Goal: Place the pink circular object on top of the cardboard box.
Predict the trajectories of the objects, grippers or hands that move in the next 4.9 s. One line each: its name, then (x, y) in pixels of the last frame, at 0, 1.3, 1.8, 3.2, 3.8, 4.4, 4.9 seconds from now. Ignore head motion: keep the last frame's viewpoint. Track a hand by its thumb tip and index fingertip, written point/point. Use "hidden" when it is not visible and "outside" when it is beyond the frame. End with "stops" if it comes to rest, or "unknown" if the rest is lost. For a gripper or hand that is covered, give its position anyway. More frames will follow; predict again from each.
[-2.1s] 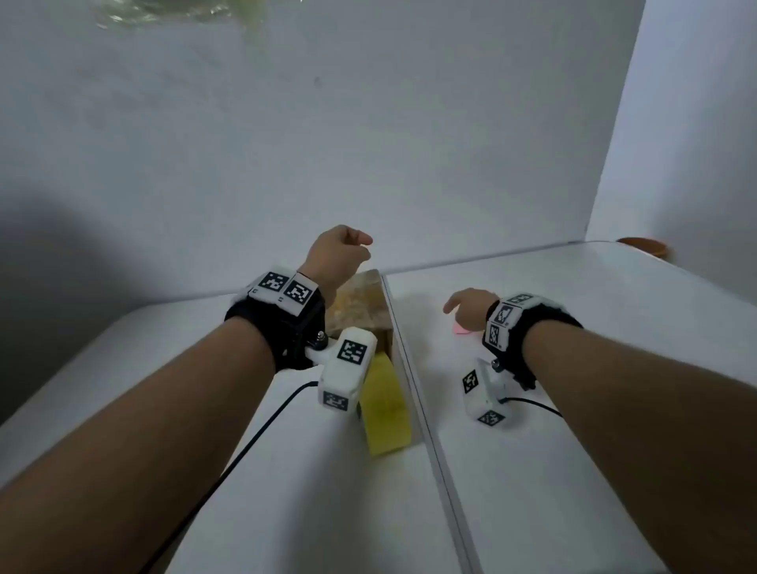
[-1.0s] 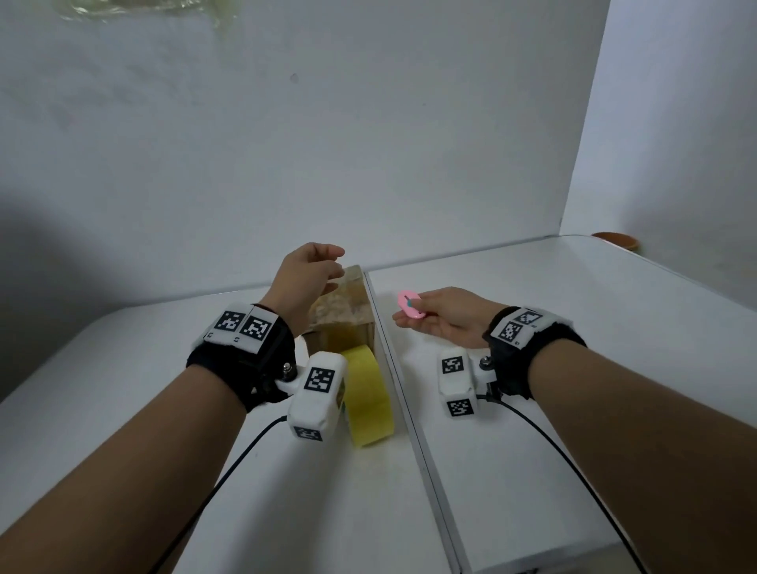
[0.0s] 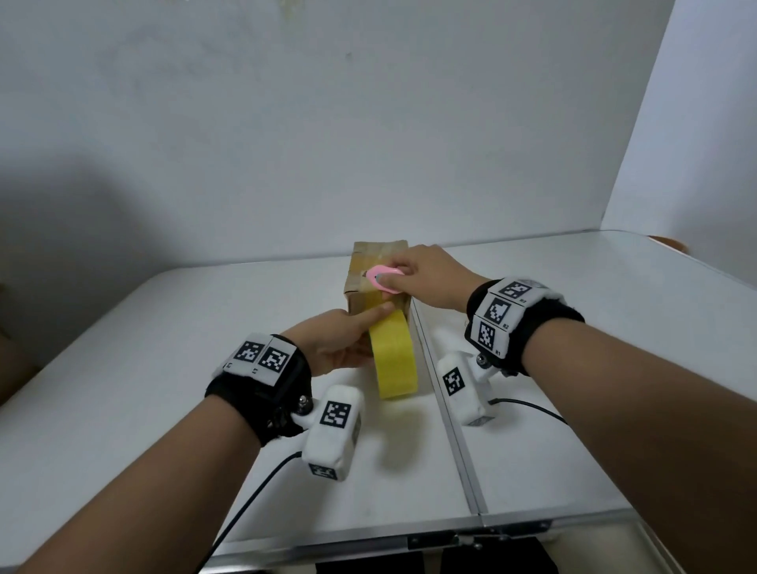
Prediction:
pink round cutter: (384, 278) (383, 286) (391, 297) (385, 304) (388, 309) (402, 316) (399, 318)
yellow tape roll: (392, 352) (380, 368) (379, 368) (380, 369) (380, 369) (379, 369) (337, 353)
left hand: (393, 306)/(393, 331) (390, 322)/(384, 318) (390, 321)/(400, 326) (390, 321)/(400, 326) (391, 318)/(398, 328) (388, 324)/(394, 331) (342, 310)/(354, 308)
right hand: (380, 278)/(388, 282) (381, 284)/(390, 287) (391, 297)/(401, 311) (383, 301)/(397, 306) (380, 307)/(379, 293) (398, 315)/(417, 320) (402, 312)/(418, 320)

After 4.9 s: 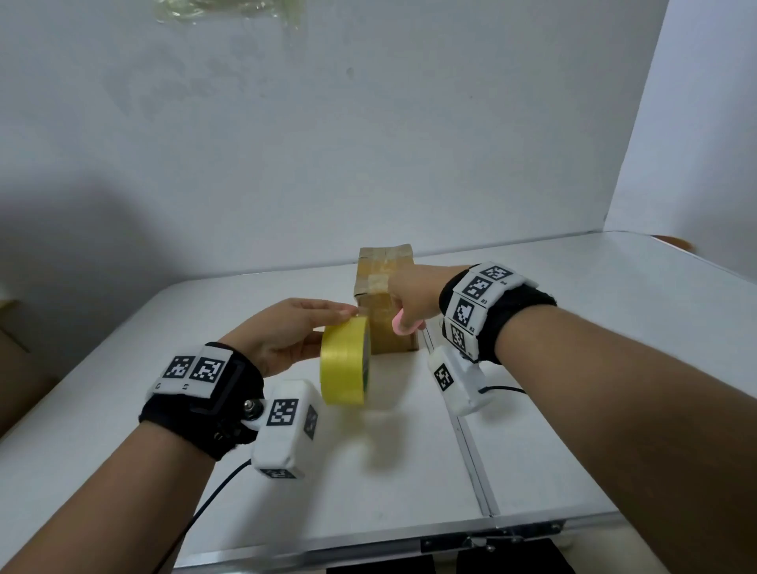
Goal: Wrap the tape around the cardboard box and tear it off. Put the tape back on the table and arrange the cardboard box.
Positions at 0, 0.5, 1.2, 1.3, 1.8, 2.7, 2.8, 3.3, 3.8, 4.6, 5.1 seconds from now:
pink round cutter: (406, 323) (394, 245) (389, 259) (386, 265) stops
yellow tape roll: (345, 360) (313, 333) (330, 325) (333, 329) (334, 333) (336, 331) (337, 331) (337, 331) (334, 330) (364, 280) (452, 313)
left hand: (350, 317)/(361, 314) (319, 295)/(344, 277) (361, 266)/(347, 295) (373, 276)/(353, 299) (375, 282)/(357, 295) (375, 280)/(361, 296) (374, 281)/(361, 296) (375, 281)/(361, 296) (372, 280)/(360, 295) (374, 224)/(375, 206) (454, 263)/(450, 248)
right hand: (409, 317)/(424, 324) (398, 243)/(393, 253) (376, 262)/(396, 263) (380, 266)/(406, 249) (376, 311)/(390, 261) (380, 319)/(414, 304) (378, 323)/(412, 306) (394, 326)/(405, 319) (406, 334)/(411, 308) (450, 243)/(430, 248) (467, 255)/(463, 271)

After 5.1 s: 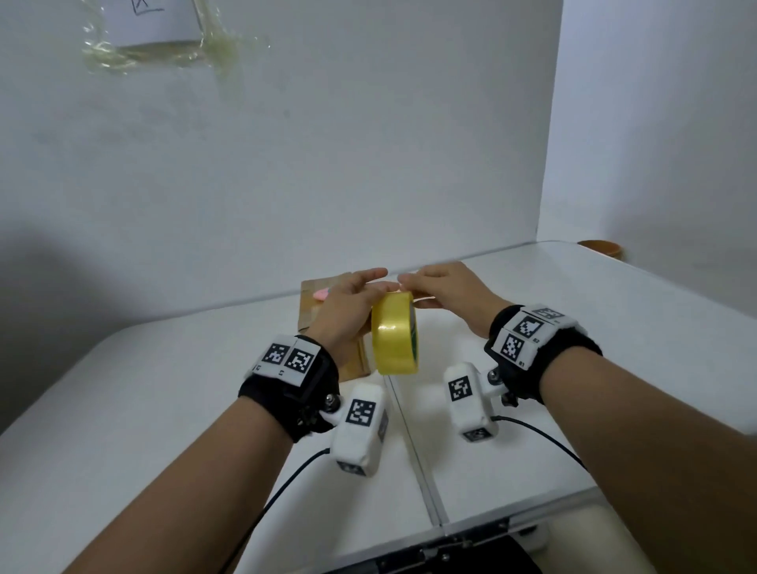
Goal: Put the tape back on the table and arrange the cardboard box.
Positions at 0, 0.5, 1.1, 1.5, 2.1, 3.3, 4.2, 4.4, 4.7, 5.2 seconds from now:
yellow tape roll: (394, 333) (421, 356) (426, 356) (425, 359) (413, 355) (410, 356) (415, 358) (416, 358) (416, 359) (422, 365)
left hand: (390, 286)/(387, 272) (411, 315)/(399, 298) (415, 318)/(414, 317) (411, 315)/(407, 318) (402, 316)/(404, 311) (398, 311)/(401, 309) (398, 308)/(397, 314) (400, 315)/(398, 319) (397, 312)/(397, 320) (402, 323)/(395, 325)
right hand: (401, 278)/(401, 292) (422, 308)/(422, 314) (425, 303)/(423, 308) (420, 304)/(419, 310) (417, 315)/(412, 301) (416, 313)/(406, 309) (411, 314)/(407, 317) (411, 317)/(411, 321) (407, 320)/(415, 319) (409, 321)/(409, 339)

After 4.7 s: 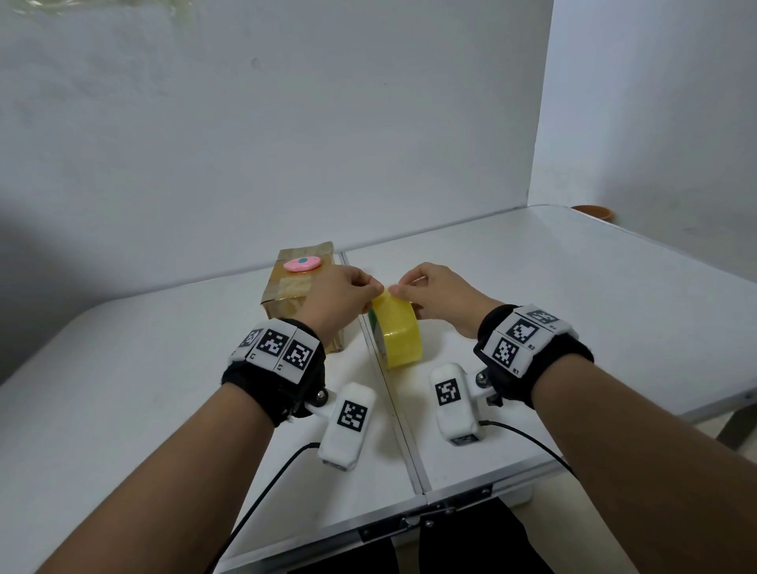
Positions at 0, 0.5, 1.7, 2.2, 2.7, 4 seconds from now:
pink round cutter: (303, 263) (303, 263) (303, 263) (303, 263) (297, 262) (433, 256)
yellow tape roll: (395, 329) (401, 335) (422, 263) stops
left hand: (379, 281)/(379, 289) (384, 292)/(378, 294) (348, 223)/(360, 215) (293, 228)/(312, 221) (247, 276)/(260, 267) (381, 243)/(380, 223)
right hand: (390, 289)/(399, 288) (392, 289)/(392, 308) (426, 272)/(429, 275) (368, 245)/(376, 237) (293, 265)/(298, 255) (433, 256)/(442, 249)

